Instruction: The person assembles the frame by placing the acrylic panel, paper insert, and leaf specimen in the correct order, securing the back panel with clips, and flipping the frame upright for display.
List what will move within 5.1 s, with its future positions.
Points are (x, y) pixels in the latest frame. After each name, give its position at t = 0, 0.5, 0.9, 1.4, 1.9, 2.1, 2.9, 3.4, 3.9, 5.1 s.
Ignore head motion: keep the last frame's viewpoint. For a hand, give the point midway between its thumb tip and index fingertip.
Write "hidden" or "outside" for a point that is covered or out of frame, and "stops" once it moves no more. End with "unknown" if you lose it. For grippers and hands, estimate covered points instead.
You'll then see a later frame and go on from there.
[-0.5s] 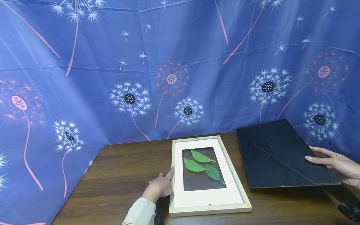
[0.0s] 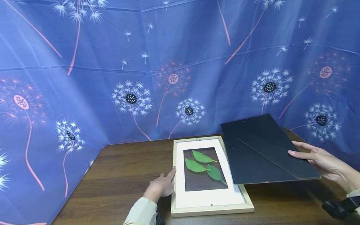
black back panel with stand: (263, 149) (239, 149) (224, 155) (214, 161) (210, 165) (209, 166) (206, 168) stops
right hand: (294, 144) (267, 145) (253, 151) (242, 157) (237, 161) (236, 161) (233, 165) (233, 168) (232, 171) (225, 178)

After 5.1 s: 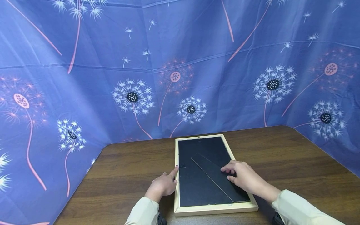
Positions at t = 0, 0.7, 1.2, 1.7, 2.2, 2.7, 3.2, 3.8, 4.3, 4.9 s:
right hand: (228, 177) (220, 191) (220, 192) (219, 194) (220, 194) (220, 193) (219, 191) (223, 183) (235, 158) (231, 153)

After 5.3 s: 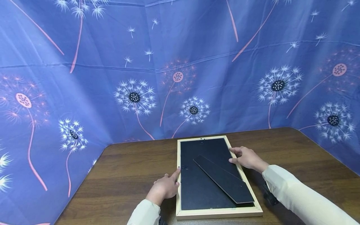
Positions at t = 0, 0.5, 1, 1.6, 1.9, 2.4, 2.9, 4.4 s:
right hand: (234, 156) (236, 163) (239, 168) (239, 170) (238, 170) (235, 163) (233, 157) (233, 157)

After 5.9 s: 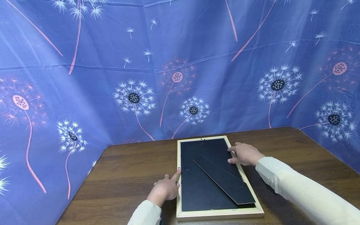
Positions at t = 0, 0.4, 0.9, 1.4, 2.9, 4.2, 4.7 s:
right hand: (234, 158) (232, 155) (219, 148) (210, 145) (209, 144) (200, 150) (193, 153)

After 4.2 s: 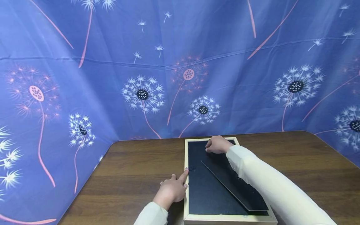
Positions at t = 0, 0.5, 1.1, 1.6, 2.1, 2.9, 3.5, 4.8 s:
right hand: (209, 151) (201, 154) (197, 153) (197, 153) (199, 151) (201, 158) (199, 163) (196, 178)

